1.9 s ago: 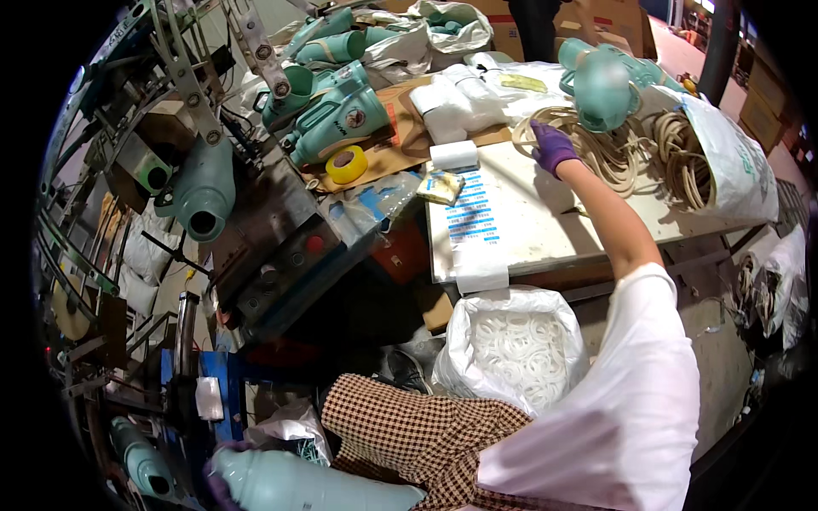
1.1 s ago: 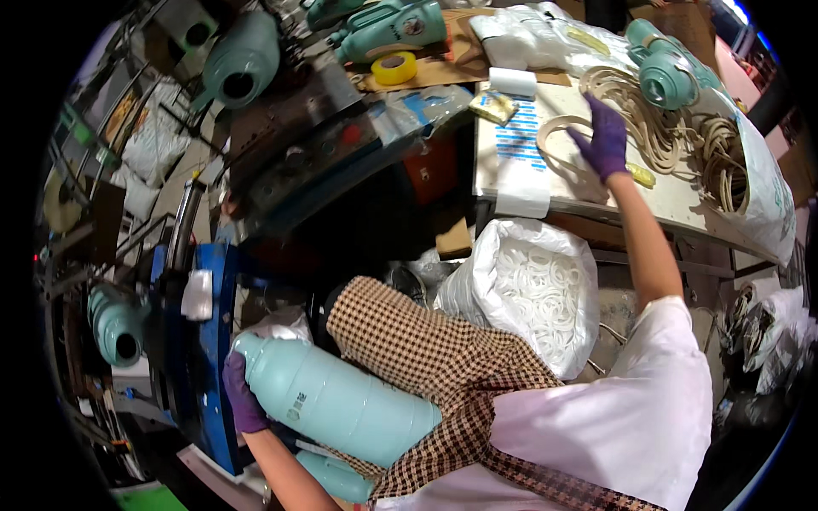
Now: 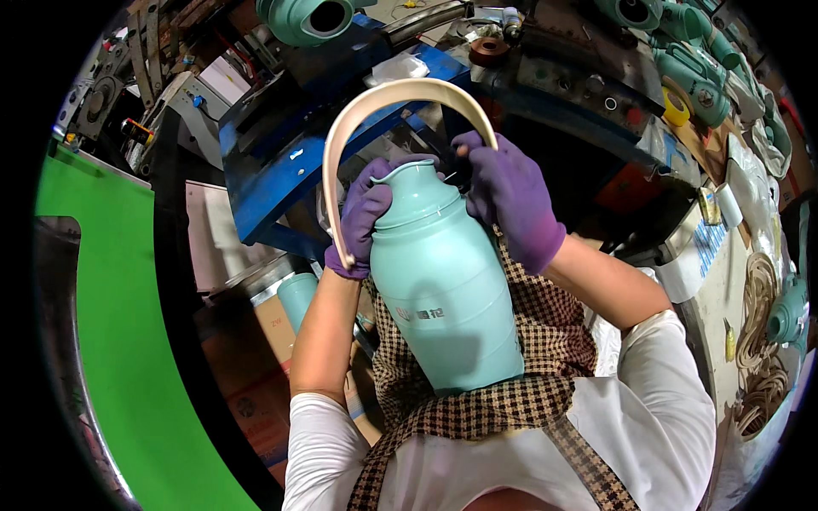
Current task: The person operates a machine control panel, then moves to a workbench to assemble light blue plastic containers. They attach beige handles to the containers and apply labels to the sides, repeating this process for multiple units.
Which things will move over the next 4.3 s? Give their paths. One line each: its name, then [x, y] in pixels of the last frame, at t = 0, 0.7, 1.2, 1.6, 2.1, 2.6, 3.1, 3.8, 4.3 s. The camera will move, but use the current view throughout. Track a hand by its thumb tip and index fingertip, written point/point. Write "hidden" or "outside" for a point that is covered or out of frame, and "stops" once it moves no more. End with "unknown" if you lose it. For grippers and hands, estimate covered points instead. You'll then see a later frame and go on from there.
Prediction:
light blue plastic container: [444, 281] [427, 322] [436, 409] [655, 304] [384, 399] [708, 329] [780, 262] hidden hidden
light blue plastic container: [298, 304] [298, 304] [298, 304] [298, 304] [298, 304] [298, 304] [298, 304] [310, 323] [289, 375]
beige curved handle: [406, 89] [466, 91] [496, 83] [481, 101] [476, 86] [534, 165] hidden hidden hidden
left hand: [386, 184]/[415, 164] [425, 166]/[458, 140] [470, 195]/[460, 192] [436, 194]/[448, 204] [443, 175]/[456, 168] [487, 223]/[489, 214] [353, 292]/[365, 298] [335, 359]/[337, 347] [301, 381]/[262, 380]
right hand: [474, 148]/[453, 147] [525, 160]/[484, 128] [519, 144]/[470, 139] [488, 171]/[466, 144] [485, 173]/[467, 153] [487, 175]/[465, 154] [758, 330]/[759, 316] [548, 174]/[542, 139] [557, 447]/[483, 460]

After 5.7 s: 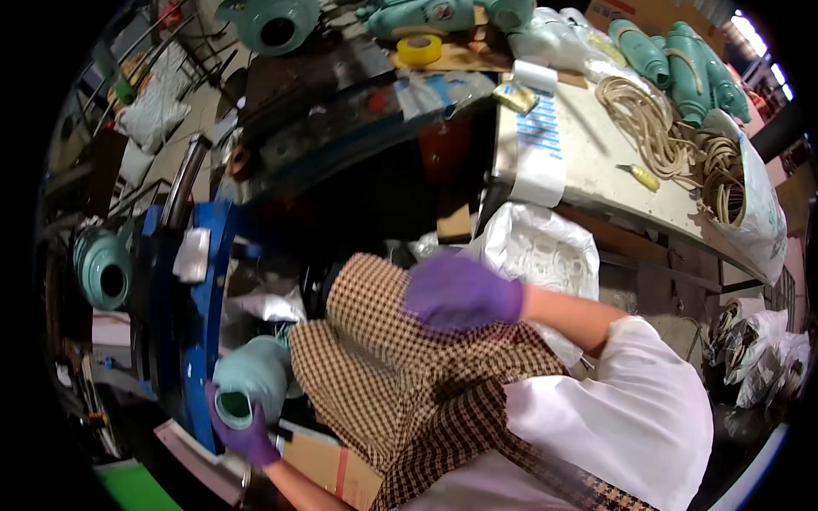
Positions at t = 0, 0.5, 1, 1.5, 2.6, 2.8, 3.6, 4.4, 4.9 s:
light blue plastic container: [275, 22] [275, 22] [275, 22] [275, 22] [275, 22] [275, 22] [275, 22] [512, 300] [493, 278]
light blue plastic container: [102, 268] [102, 268] [102, 268] [102, 268] [338, 292] [393, 357] [312, 451] [272, 34] outside
light blue plastic container: [253, 379] [263, 390] [320, 344] [314, 356] [100, 387] [82, 303] [94, 297] stops
small blue and white label: hidden hidden [429, 169] [291, 312] hidden hidden hidden hidden hidden
left hand: [252, 400]/[211, 383] [300, 441]/[276, 410] [426, 392]/[430, 375] [419, 383]/[433, 368] [187, 390]/[140, 385] [139, 290]/[115, 259] [279, 469]/[245, 393] [291, 98]/[229, 83] [317, 25]/outside
right hand: [431, 317]/[411, 307] [534, 145]/[532, 141] [438, 169]/[433, 159] [293, 321]/[291, 294] [493, 230]/[461, 167] [463, 254]/[441, 222] [310, 247]/[277, 191] [616, 235]/[606, 228] [579, 221]/[567, 209]

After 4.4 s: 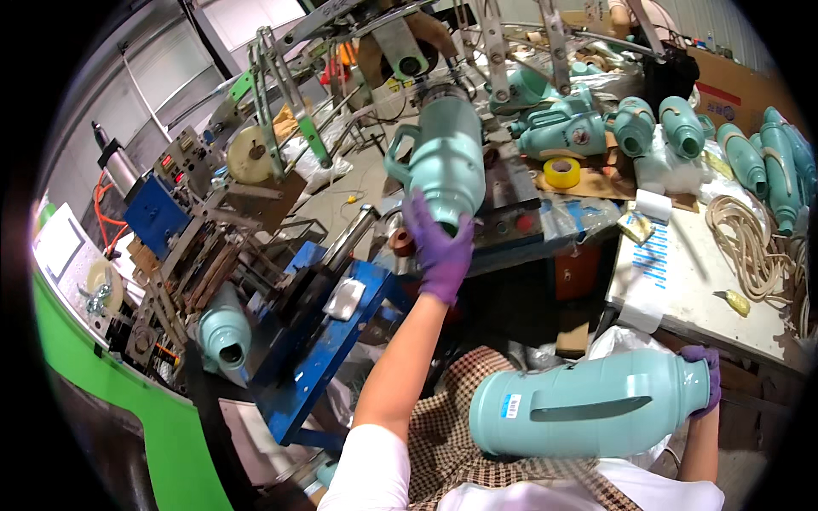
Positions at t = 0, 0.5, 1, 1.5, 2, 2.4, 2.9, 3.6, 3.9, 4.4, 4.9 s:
light blue plastic container: [591, 406] [574, 378] [428, 360] [430, 423] [430, 428] [429, 424] [421, 430] [427, 424] [431, 424] [542, 354] hidden
light blue plastic container: [447, 160] [449, 117] [450, 136] [450, 136] [450, 136] [450, 136] [450, 136] [450, 136] [450, 136] [450, 136] hidden
beige curved handle: hidden hidden hidden [721, 218] [671, 247] [689, 180] [336, 325] [350, 322] [355, 328] [506, 409] hidden
left hand: [458, 213]/[413, 189] [479, 152]/[440, 114] [368, 326]/[367, 285] [365, 352]/[379, 354] [359, 364]/[372, 359] [361, 369]/[374, 360] [356, 382]/[364, 377] [367, 408]/[367, 367] [371, 402]/[370, 381] [432, 454]/[448, 448] [380, 484]/[384, 479]
right hand: [690, 358]/[684, 351] [651, 342]/[644, 331] [622, 276]/[619, 246] [728, 239]/[729, 233] [689, 258]/[704, 233] [696, 238]/[700, 223] [393, 360]/[380, 354] [424, 337]/[393, 334] [429, 318]/[398, 334] [604, 267]/[583, 262] [709, 189]/[703, 182]

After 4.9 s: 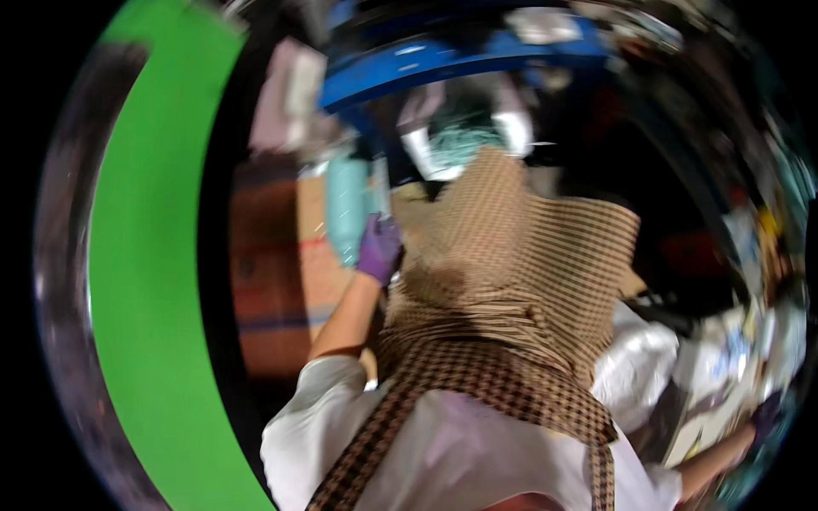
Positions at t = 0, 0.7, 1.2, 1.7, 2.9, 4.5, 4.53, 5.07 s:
light blue plastic container: [346, 208] [292, 225] [313, 188] [476, 170] [554, 174] [538, 183] [539, 180] [519, 169]
yellow-handled knife: [697, 446] [697, 446] [697, 446] [697, 446] [707, 351] [563, 250] [567, 248] [645, 381]
left hand: [372, 227]/[380, 223] [292, 244]/[287, 247] [373, 221]/[353, 187] [482, 236]/[493, 213] [497, 208]/[508, 159] [550, 229]/[557, 193] [551, 226]/[556, 186] [451, 164]/[436, 109]
right hand: [769, 383]/[773, 373] [635, 242]/[629, 224] [457, 264]/[446, 228] [469, 268]/[465, 252] [698, 348]/[713, 334] [557, 254]/[566, 253] [558, 254]/[567, 252] [617, 380]/[633, 373]

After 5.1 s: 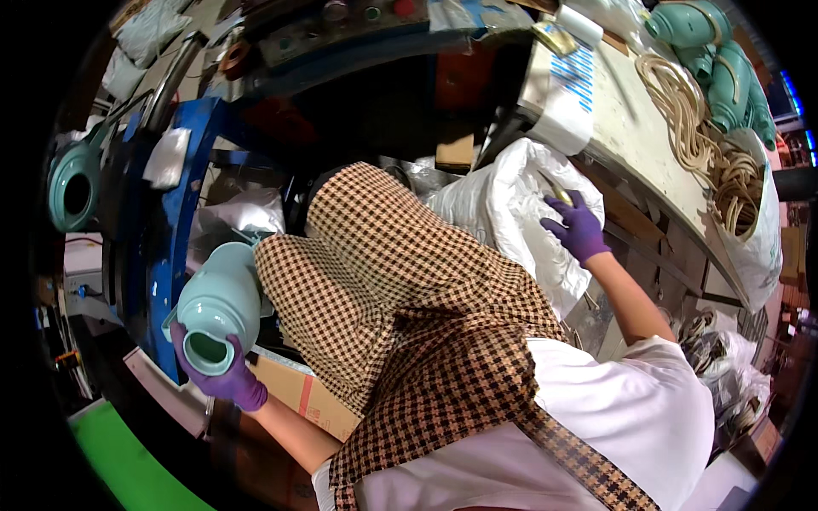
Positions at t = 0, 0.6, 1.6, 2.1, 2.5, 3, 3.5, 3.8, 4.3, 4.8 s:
light blue plastic container: [74, 185] [74, 185] [74, 185] [74, 185] [74, 185] [74, 185] [74, 185] [76, 159] [438, 243] [315, 293]
light blue plastic container: [220, 307] [229, 328] [196, 330] [297, 256] [302, 252] [290, 259] [237, 353] [180, 388] [50, 207] hidden
yellow-handled knife: [560, 193] [528, 193] stops
small blue and white label: hidden hidden hidden hidden [584, 100] [271, 204] [203, 275] hidden hidden hidden
left hand: [226, 329]/[177, 323] [249, 344]/[191, 335] [304, 300]/[256, 270] [384, 352]/[398, 336] [393, 356]/[412, 323] [392, 334]/[415, 313] [334, 414]/[287, 403] [277, 453]/[249, 458] [105, 225]/[91, 189] [238, 217]/[243, 72]
right hand: [542, 222]/[546, 198] [541, 195]/[551, 193] [316, 337]/[305, 335] [590, 109]/[594, 93] [584, 101]/[586, 92] [263, 207]/[269, 192] [180, 237]/[145, 186] [112, 177]/[104, 157] [592, 147]/[542, 98] [345, 275]/[303, 201]

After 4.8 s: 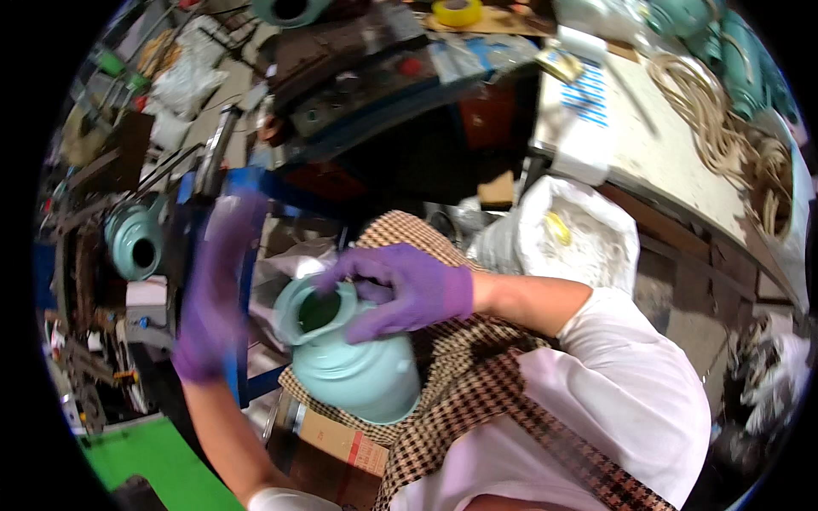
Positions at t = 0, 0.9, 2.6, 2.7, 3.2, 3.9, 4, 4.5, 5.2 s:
light blue plastic container: [289, 10] [289, 10] [289, 10] [289, 10] [407, 95] [516, 256] [517, 254] [433, 222] [352, 331]
light blue plastic container: [348, 350] [253, 330] [285, 333] [241, 326] [196, 212] outside outside outside outside
left hand: [282, 314]/[267, 203] [254, 372]/[175, 344] [336, 328]/[273, 304] [250, 416]/[215, 412] [234, 315]/[213, 304] [317, 14]/outside [320, 16]/outside [458, 275]/[402, 182] [234, 298]/[257, 283]
right hand: [362, 342]/[331, 289] [520, 244]/[526, 236] [376, 333]/[345, 331] [297, 97]/[266, 52] [546, 137]/[541, 89] [628, 243]/[611, 205] [626, 232]/[603, 191] [503, 148]/[451, 81] [688, 85]/[693, 87]

